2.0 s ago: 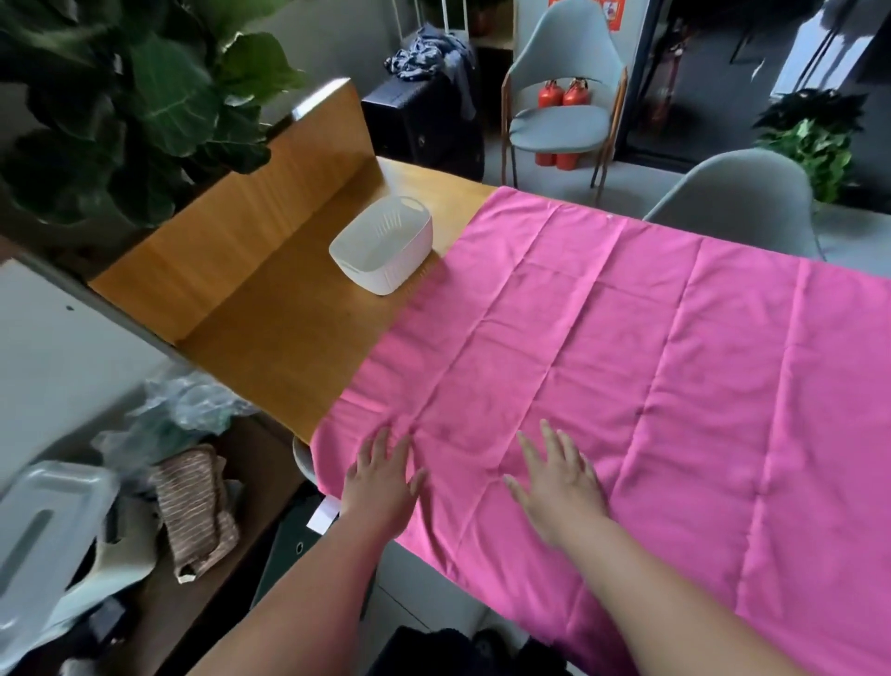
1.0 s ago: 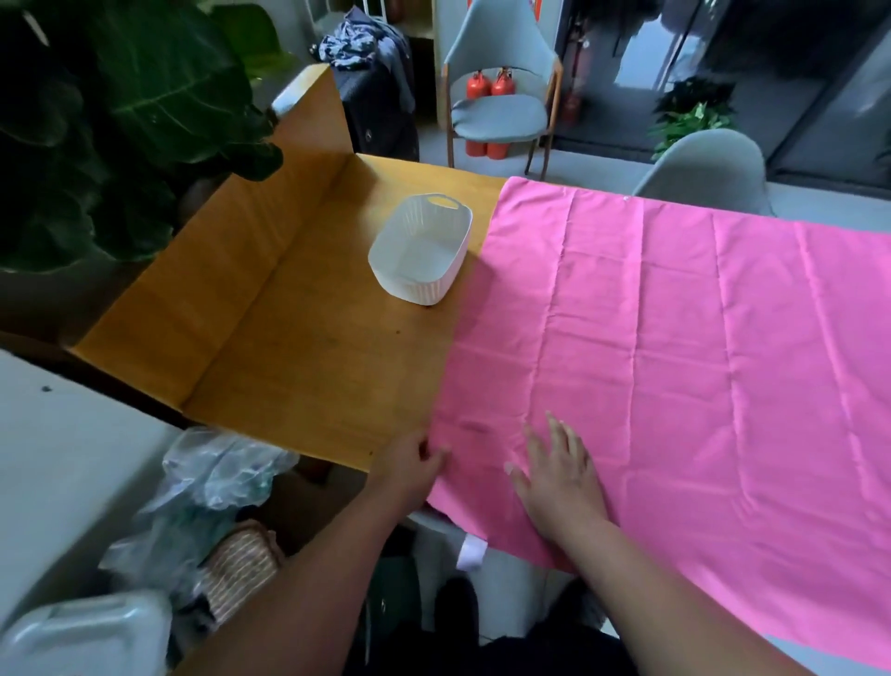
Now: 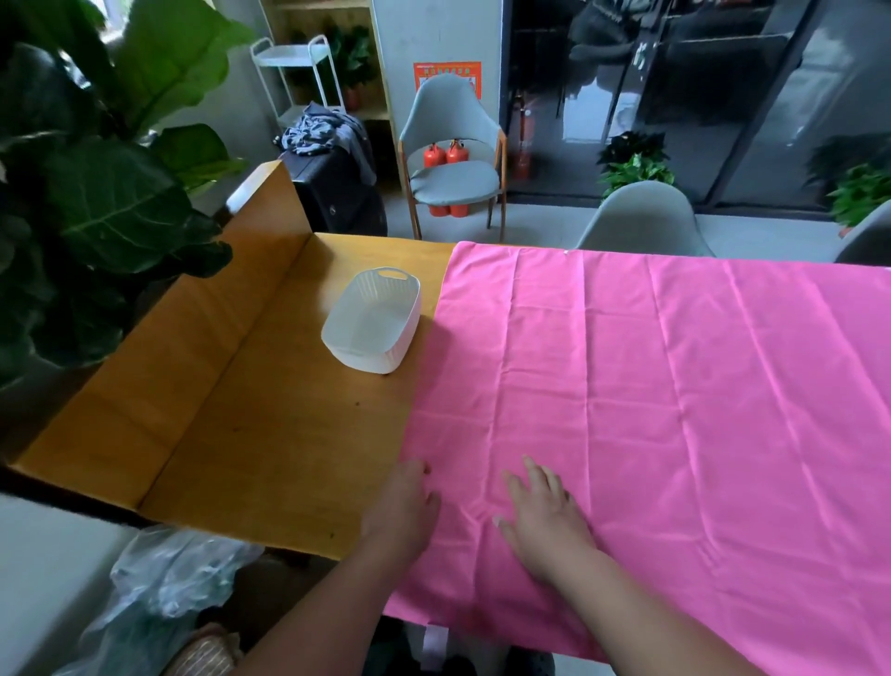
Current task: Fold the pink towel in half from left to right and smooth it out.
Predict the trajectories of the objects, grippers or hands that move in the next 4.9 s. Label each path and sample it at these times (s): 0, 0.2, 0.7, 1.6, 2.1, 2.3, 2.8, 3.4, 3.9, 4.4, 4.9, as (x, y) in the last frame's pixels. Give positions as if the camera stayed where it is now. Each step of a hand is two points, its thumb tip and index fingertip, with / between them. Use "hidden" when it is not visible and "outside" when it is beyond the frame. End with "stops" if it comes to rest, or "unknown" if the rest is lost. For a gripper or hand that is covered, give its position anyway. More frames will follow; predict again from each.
pink towel with crease lines: (689, 432) (689, 432) (689, 432) (699, 431) (695, 441) (693, 437) (787, 445) outside outside (846, 442) (866, 445)
left hand: (435, 486)/(430, 468) (446, 449)/(440, 421) (445, 356)/(443, 336) (454, 333)/(453, 316) (469, 301)/(465, 282) (489, 288)/(481, 265) (580, 274)/(582, 244) (804, 262)/(804, 245) outside outside outside
right hand: (498, 510)/(508, 465) (490, 484)/(499, 441) (454, 425)/(462, 387) (415, 397)/(419, 378) (457, 389)/(453, 377) (485, 380)/(483, 357) (610, 393)/(595, 355) outside outside outside outside

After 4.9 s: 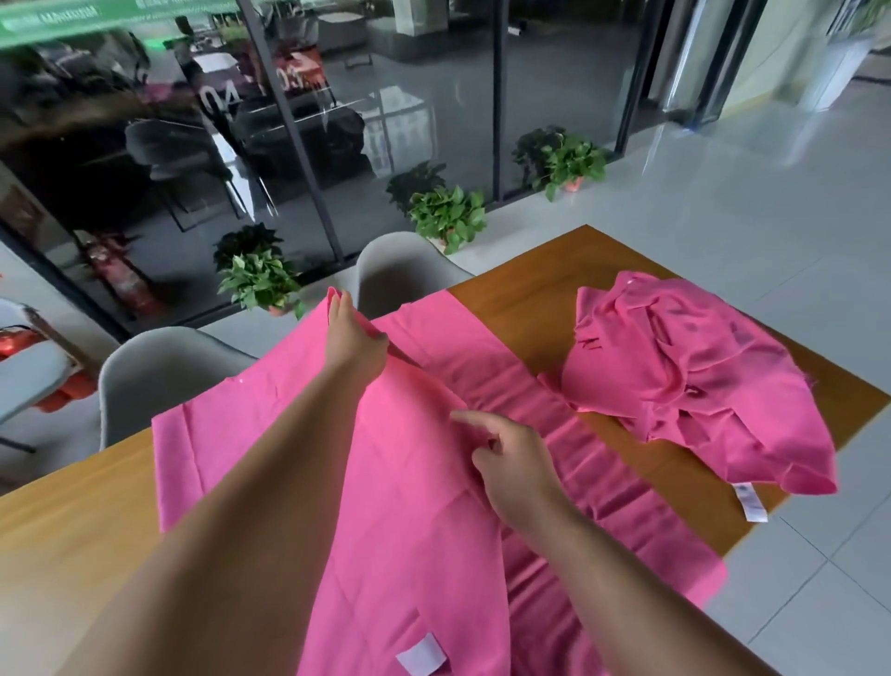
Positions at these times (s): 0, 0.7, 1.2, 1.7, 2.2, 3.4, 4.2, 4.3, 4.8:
pink towel with crease lines: (404, 495) (481, 436) (436, 428) (435, 481) (438, 493) (528, 517) (523, 516) (518, 520) (507, 516)
left hand: (374, 338)/(352, 310) (499, 339)/(469, 307) (523, 368)/(504, 341) (555, 497)/(538, 482) (671, 537)/(664, 543) (718, 543)/(715, 544) (720, 591)/(715, 551) (720, 599)/(716, 557) (725, 609)/(740, 645)
right hand: (489, 458)/(451, 413) (586, 432)/(559, 401) (588, 431)/(578, 409) (613, 483)/(616, 456) (715, 577)/(734, 550) (740, 561)/(741, 553) (726, 562)/(734, 553) (732, 562)/(737, 553) (733, 562)/(738, 567)

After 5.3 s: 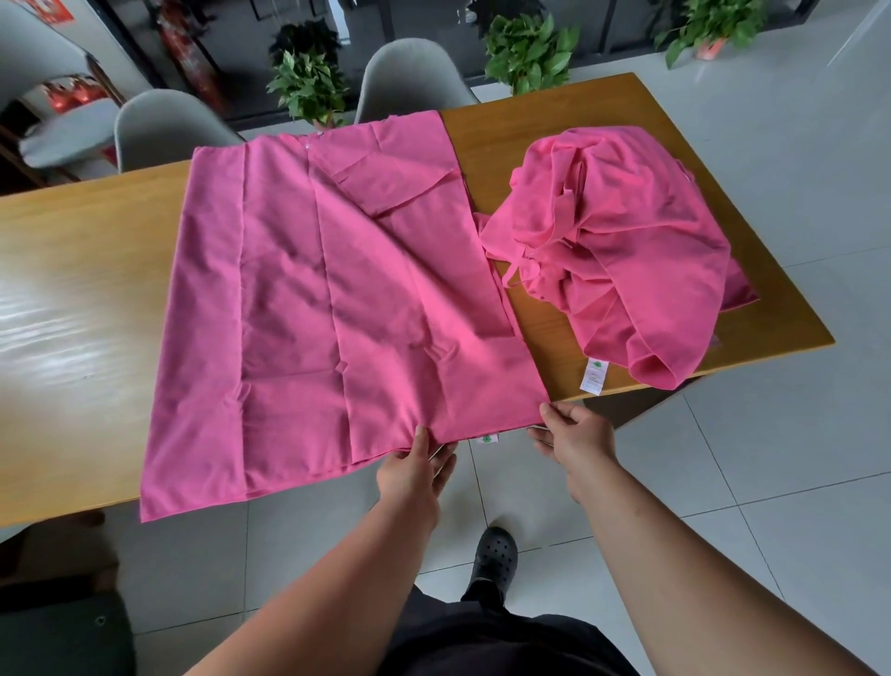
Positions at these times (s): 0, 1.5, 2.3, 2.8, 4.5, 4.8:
left hand: (429, 431)/(434, 440) (349, 474)/(354, 466) (318, 478)/(325, 484) (215, 501)/(228, 505) (157, 522)/(169, 532) (201, 502)/(209, 508)
right hand: (544, 407)/(546, 405) (526, 419)/(520, 434) (513, 413)/(509, 433) (389, 427)/(400, 454) (341, 488)/(346, 485) (398, 466)/(404, 467)

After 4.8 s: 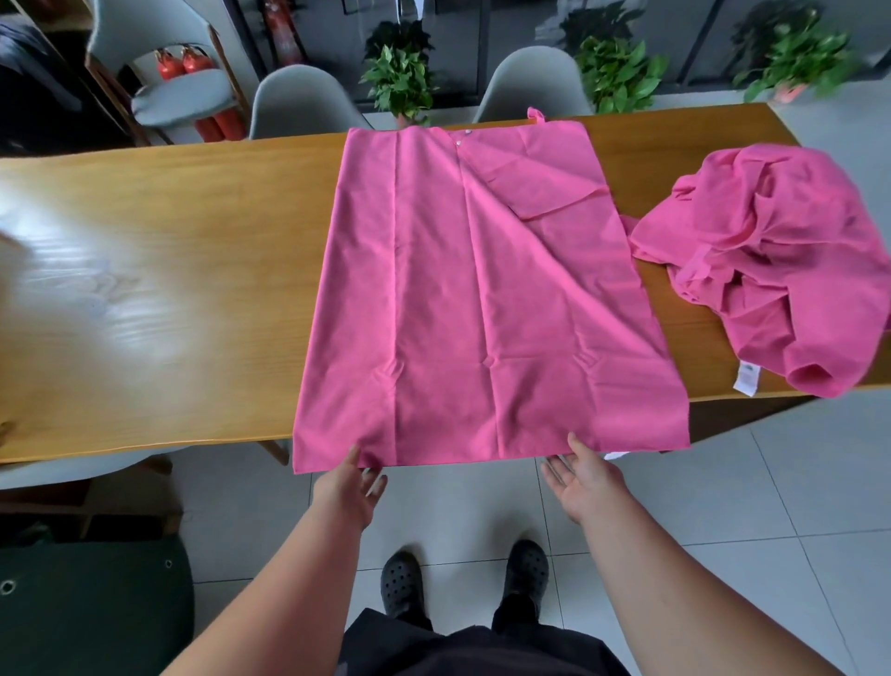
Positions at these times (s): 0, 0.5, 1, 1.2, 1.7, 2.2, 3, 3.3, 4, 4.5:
pink towel with crease lines: (483, 293) (471, 297) (469, 289) (469, 289) (469, 289) (469, 289) (478, 258) (467, 257) (474, 246) (475, 245)
left hand: (365, 446)/(370, 454) (339, 474)/(346, 478) (384, 468)/(389, 469) (419, 415)/(421, 410) (432, 271)/(438, 276) (462, 201)/(467, 209) (505, 139)/(502, 130) (510, 135)/(504, 128) (519, 124)/(508, 123) (518, 124)/(501, 131)
right hand: (562, 436)/(560, 440) (598, 457)/(593, 458) (580, 434)/(573, 435) (554, 387)/(546, 389) (508, 272)/(502, 274) (518, 213)/(517, 210) (569, 127)/(571, 135) (570, 133)/(575, 136) (577, 110)/(582, 117) (576, 121)/(582, 118)

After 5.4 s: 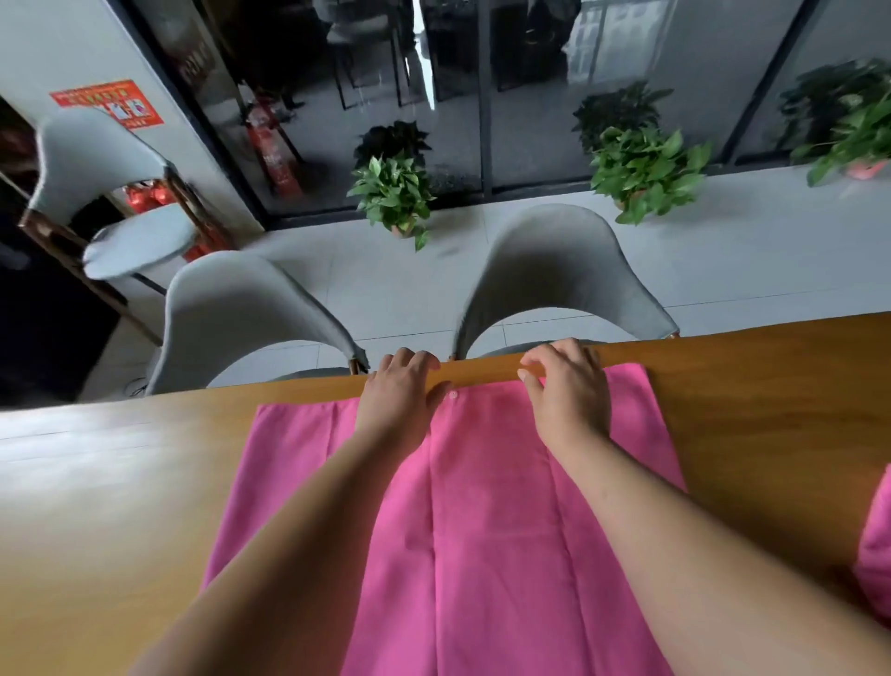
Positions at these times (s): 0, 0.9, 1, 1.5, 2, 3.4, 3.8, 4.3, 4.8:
pink towel with crease lines: (452, 578) (444, 552) (437, 552) (437, 551) (431, 548) (434, 573) stops
left hand: (448, 381)/(433, 368) (250, 412)/(244, 427) (239, 407)/(223, 424) (234, 410)/(229, 429) (214, 400)/(218, 407) (226, 406)/(225, 419) (220, 405)/(219, 426) (220, 409)/(210, 411) (326, 437)/(285, 410)
right hand: (528, 375)/(528, 367) (312, 404)/(321, 399) (304, 399)/(313, 396) (315, 401)/(324, 392) (336, 412)/(358, 402) (412, 396)/(425, 393) (418, 377)/(437, 392) (434, 372)/(456, 371) (479, 401)/(527, 367)

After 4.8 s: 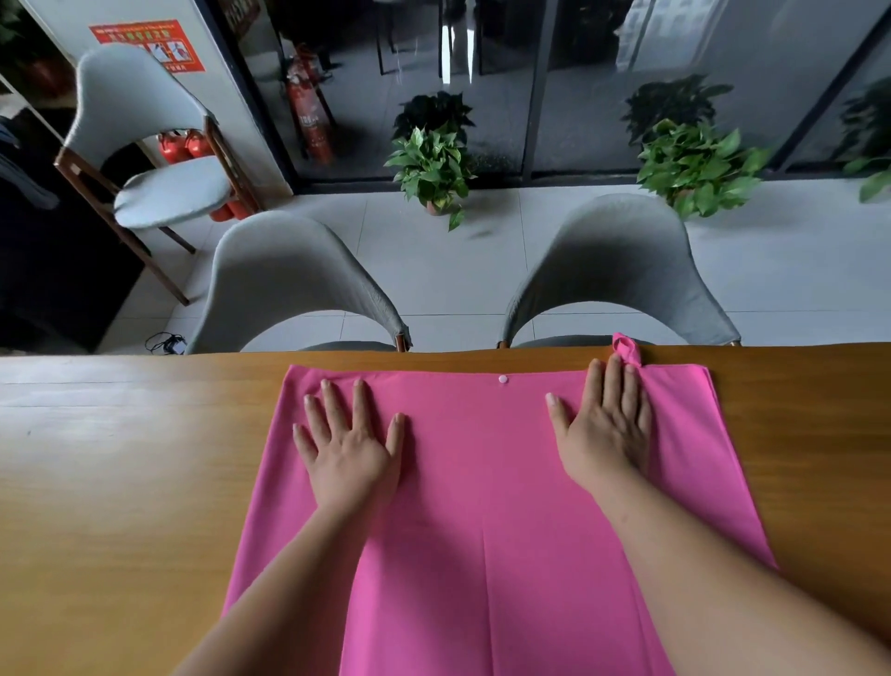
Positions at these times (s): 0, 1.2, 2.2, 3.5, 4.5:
pink towel with crease lines: (494, 565) (504, 579) (498, 563) (495, 564) (504, 583)
left hand: (398, 414)/(353, 382) (298, 399)/(286, 408) (304, 381)/(289, 403) (296, 378)/(281, 390) (289, 441)/(273, 461)
right hand: (558, 392)/(606, 362) (599, 401)/(654, 377) (376, 426)/(402, 369) stops

